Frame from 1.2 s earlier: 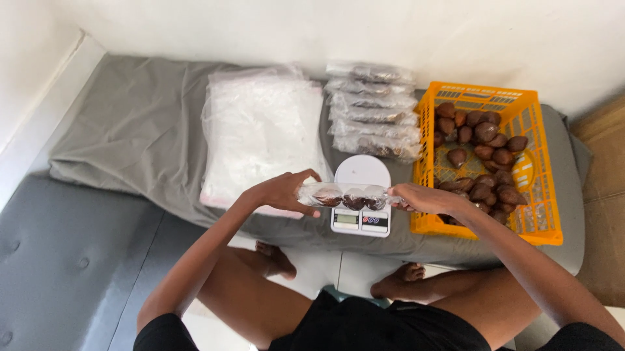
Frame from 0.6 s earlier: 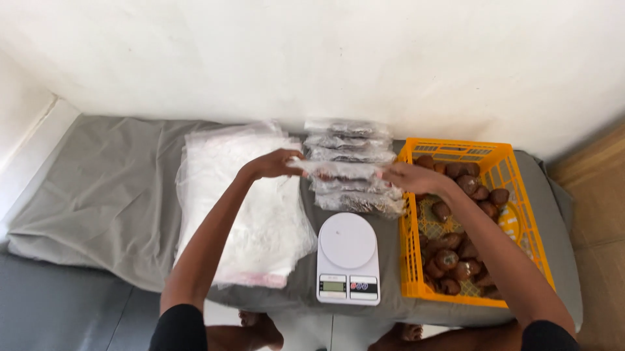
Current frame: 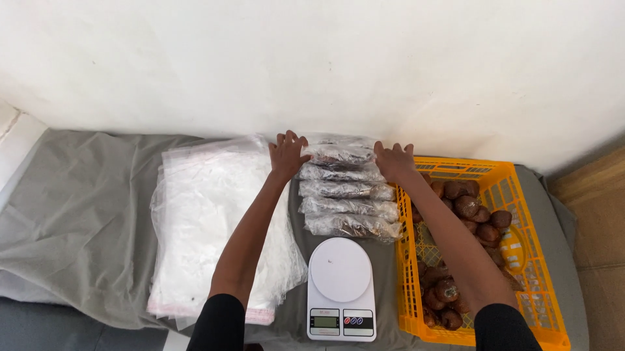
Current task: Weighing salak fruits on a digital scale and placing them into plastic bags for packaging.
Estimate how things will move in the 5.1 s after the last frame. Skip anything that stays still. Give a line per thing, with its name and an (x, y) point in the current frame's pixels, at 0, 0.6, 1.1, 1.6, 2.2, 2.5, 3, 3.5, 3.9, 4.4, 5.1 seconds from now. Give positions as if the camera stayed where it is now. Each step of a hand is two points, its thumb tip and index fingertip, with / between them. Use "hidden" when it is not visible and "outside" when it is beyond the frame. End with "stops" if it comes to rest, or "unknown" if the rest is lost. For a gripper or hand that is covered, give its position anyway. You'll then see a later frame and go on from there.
left hand: (309, 156)/(302, 148) (313, 165)/(315, 147) (300, 160)/(311, 149) (305, 159)/(304, 151) (314, 169)/(327, 159) (309, 184)/(326, 165) (274, 257)/(275, 240) (264, 262)/(264, 243) (255, 264)/(255, 244) (260, 258)/(259, 238) (265, 257)/(261, 238)
right hand: (377, 160)/(380, 156) (371, 172)/(370, 156) (378, 171)/(366, 154) (369, 164)/(366, 150) (363, 175)/(362, 160) (358, 199)/(359, 179) (370, 298)/(367, 290) (519, 293)/(521, 274) (504, 266)/(510, 261) (461, 223)/(481, 208) (455, 221)/(469, 210)

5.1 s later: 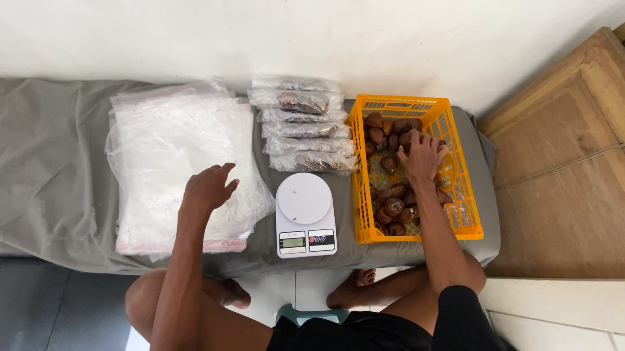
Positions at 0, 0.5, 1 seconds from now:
brown salak fruit: (408, 139) (383, 150) (315, 196)
left hand: (237, 181)/(232, 168) (260, 175)/(262, 156) (308, 214)/(311, 184)
right hand: (403, 145)/(415, 134) (396, 143)/(381, 146) (314, 206)/(319, 172)

